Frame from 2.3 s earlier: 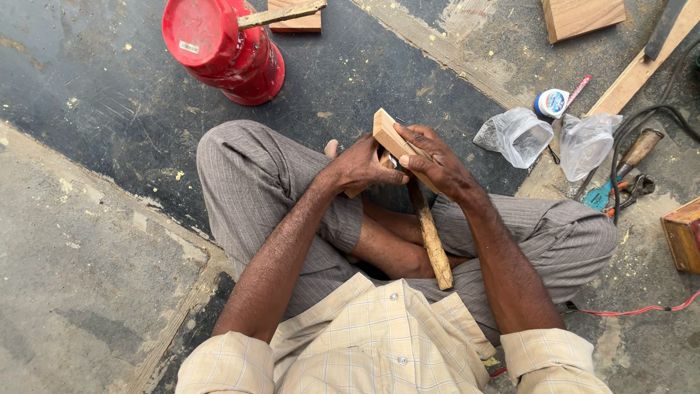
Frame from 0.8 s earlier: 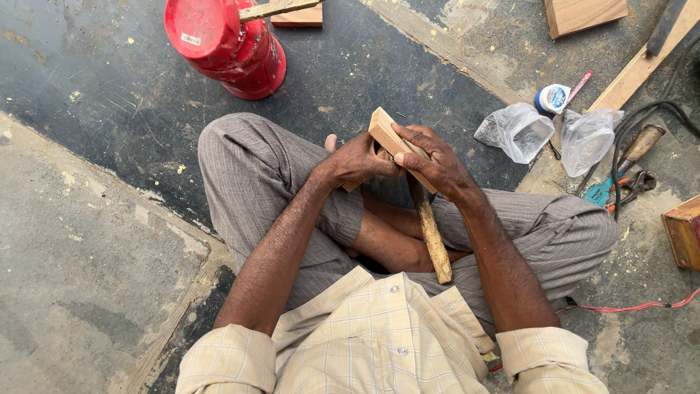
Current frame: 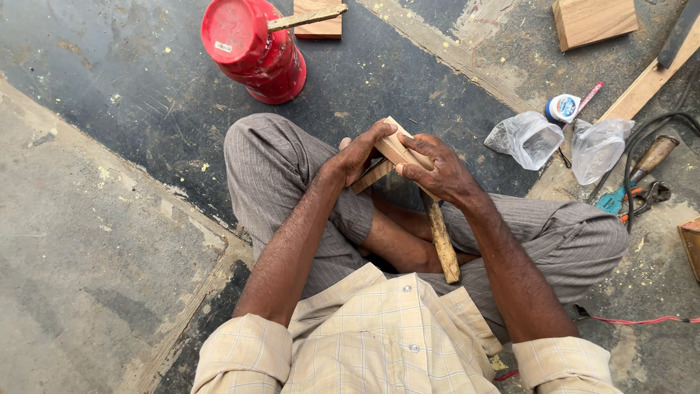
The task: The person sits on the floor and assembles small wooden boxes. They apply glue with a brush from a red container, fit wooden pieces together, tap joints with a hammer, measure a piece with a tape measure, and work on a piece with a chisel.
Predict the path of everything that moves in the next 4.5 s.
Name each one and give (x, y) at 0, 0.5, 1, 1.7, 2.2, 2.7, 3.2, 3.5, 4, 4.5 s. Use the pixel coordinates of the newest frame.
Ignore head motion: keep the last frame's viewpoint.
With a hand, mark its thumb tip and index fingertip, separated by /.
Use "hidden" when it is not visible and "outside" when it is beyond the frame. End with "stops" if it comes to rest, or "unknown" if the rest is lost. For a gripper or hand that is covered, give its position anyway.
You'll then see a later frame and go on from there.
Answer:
joined wooden block assembly: (398, 151) (404, 158) (404, 72) (380, 96) (396, 93) stops
wooden-handled hammer: (436, 222) (436, 222) (436, 222) (436, 222) (436, 222) (434, 135) (431, 138) (425, 143) (428, 150) (429, 154)
left hand: (389, 125)/(392, 129) (387, 193)/(379, 116) (411, 115)/(368, 37) (392, 65)/(377, 46) (393, 80)/(364, 38) (394, 80)/(369, 43) stops
right hand: (399, 170)/(403, 141) (403, 182)/(410, 146) (409, 115)/(394, 70) (401, 128)/(370, 94) (411, 154)/(432, 124) (424, 159)/(434, 124) (421, 156)/(428, 125) (417, 160)/(424, 128) (419, 164)/(425, 135) (422, 167)/(425, 135)

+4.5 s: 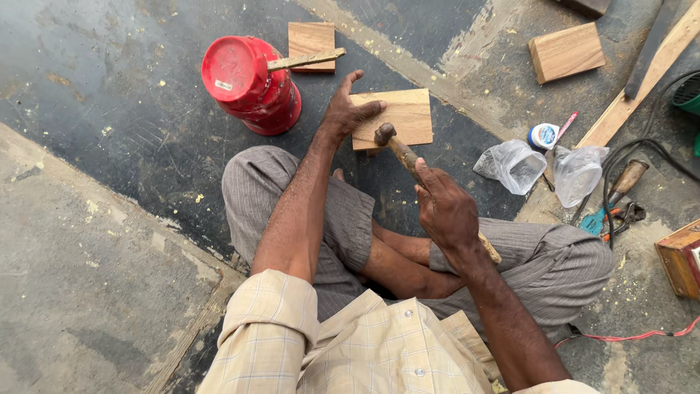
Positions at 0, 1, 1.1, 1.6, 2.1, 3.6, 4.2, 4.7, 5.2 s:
joined wooden block assembly: (392, 119) (390, 121) (390, 122) (384, 152) (400, 154) (365, 104) (376, 103) (378, 103) (369, 121)
wooden-handled hammer: (429, 186) (438, 197) (444, 224) (431, 245) stops
small metal nail: hidden hidden hidden hidden hidden hidden hidden (534, 167) (517, 171)
left hand: (387, 107)/(360, 72) (386, 106)/(365, 77) (376, 103)/(369, 81) (367, 119)/(366, 125) (377, 119)/(376, 128) (367, 120)/(360, 121) (376, 120)/(365, 117) (377, 121)/(369, 125) (358, 109)/(361, 121)
right hand: (417, 193)/(419, 163) (429, 207)/(439, 179) (432, 222)/(443, 198) (398, 170)/(412, 148) (425, 162)/(412, 150) (512, 165)/(517, 157) (526, 164)/(529, 157) (527, 160)/(535, 154) (530, 156)/(532, 160)

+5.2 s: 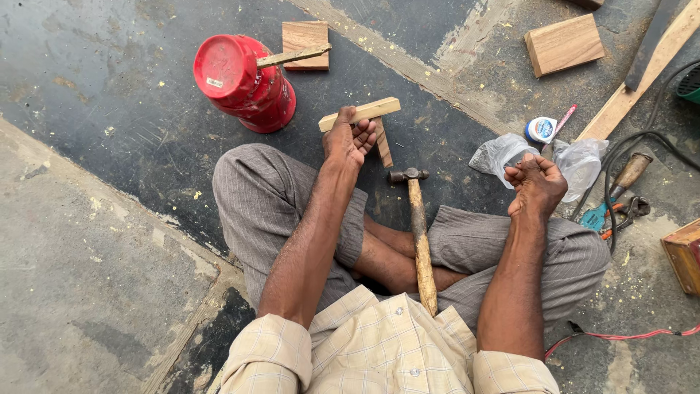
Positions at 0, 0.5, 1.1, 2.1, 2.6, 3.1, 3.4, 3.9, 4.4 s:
joined wooden block assembly: (365, 118) (365, 105) (355, 137) (360, 96) (358, 97) (358, 90) stops
small metal nail: (516, 166) hidden hidden hidden (385, 105) (379, 106) (367, 102) (372, 101) (376, 103)
left hand: (354, 106)/(358, 118) (351, 110)/(351, 109) (339, 112)/(372, 95) (343, 98)/(334, 98) (349, 106)/(327, 113) (384, 107)/(380, 101) (369, 106)/(367, 102) (373, 104)/(372, 102) (377, 105)/(375, 102)
right hand: (529, 151)/(532, 154) (526, 155)/(536, 146) (537, 151)/(543, 143) (458, 148)/(459, 135) (385, 108)/(386, 97) (379, 109)/(384, 98) (382, 113)/(388, 93) (382, 114)/(389, 93) (417, 130)/(424, 117)

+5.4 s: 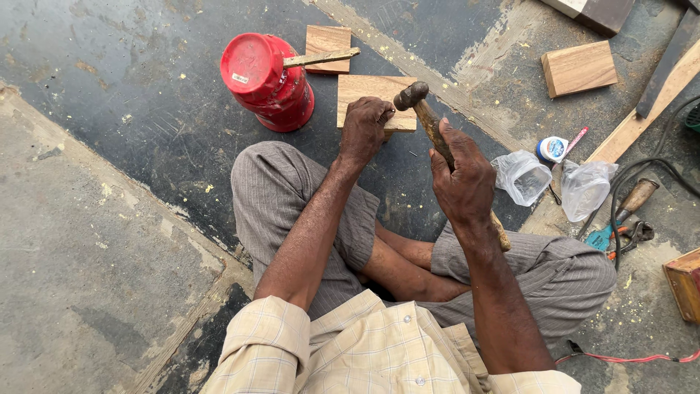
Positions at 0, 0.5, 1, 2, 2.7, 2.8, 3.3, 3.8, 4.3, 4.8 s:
joined wooden block assembly: (376, 96) (377, 98) (377, 98) (377, 98) (384, 98) (382, 99) (405, 117) (406, 119) (390, 105) (390, 77)
wooden-handled hammer: (450, 156) (447, 168) (443, 160) (446, 166) (453, 175) (453, 213) (439, 241) (439, 241) (450, 222) (445, 190)
left hand: (392, 113)/(390, 109) (390, 116)/(392, 113) (392, 117)/(393, 115) (391, 117)/(390, 116) (397, 120)/(394, 117) (396, 140)/(400, 103) (385, 129)/(363, 78) (388, 135)/(381, 113) (390, 117)/(402, 95) (401, 83)/(357, 80)
right hand: (432, 153)/(444, 122) (428, 161)/(440, 133) (426, 156)/(437, 126) (427, 159)/(436, 128) (441, 180)/(451, 152) (436, 201)/(447, 177) (422, 176)/(450, 137) (416, 168)/(432, 143) (435, 194)/(440, 190) (379, 75)/(394, 72)

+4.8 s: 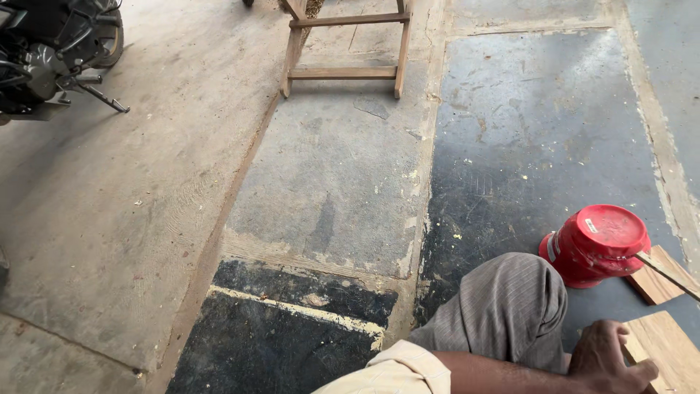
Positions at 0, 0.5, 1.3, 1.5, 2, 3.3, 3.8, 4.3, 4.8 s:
joined wooden block assembly: (663, 350) (631, 375) (620, 365) (619, 364) (617, 361) (621, 363) (625, 373) outside (638, 381)
left hand: (668, 368)/(623, 312) (630, 375)/(618, 370) (606, 367)/(598, 362) (611, 365)/(601, 361) (609, 362)/(597, 359) (612, 362)/(600, 359) (625, 374)/(611, 372) outside (637, 380)/(628, 374)
right hand: (651, 336)/(666, 351) outside outside outside outside outside outside outside outside

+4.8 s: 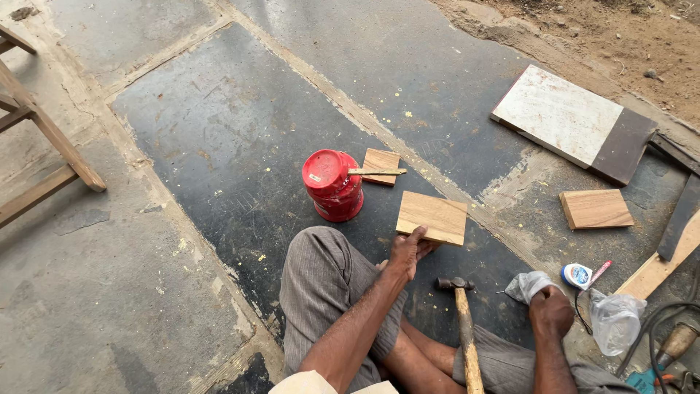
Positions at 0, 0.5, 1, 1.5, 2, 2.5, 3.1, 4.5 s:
joined wooden block assembly: (431, 218) (411, 215) (397, 212) (417, 217) (424, 220) stops
left hand: (429, 219)/(427, 218) (378, 206)/(380, 205) (363, 214)/(368, 204) (394, 211)/(388, 197) (415, 205)/(403, 182) (420, 207)/(416, 190) (441, 229)/(443, 222) (439, 224)/(441, 217)
right hand: (535, 282)/(540, 280) (545, 302)/(544, 297) (579, 318)/(579, 308) (593, 302)/(600, 303) (606, 317)/(614, 317) (648, 330)/(653, 326) (450, 228)/(459, 221) (458, 236)/(464, 224)

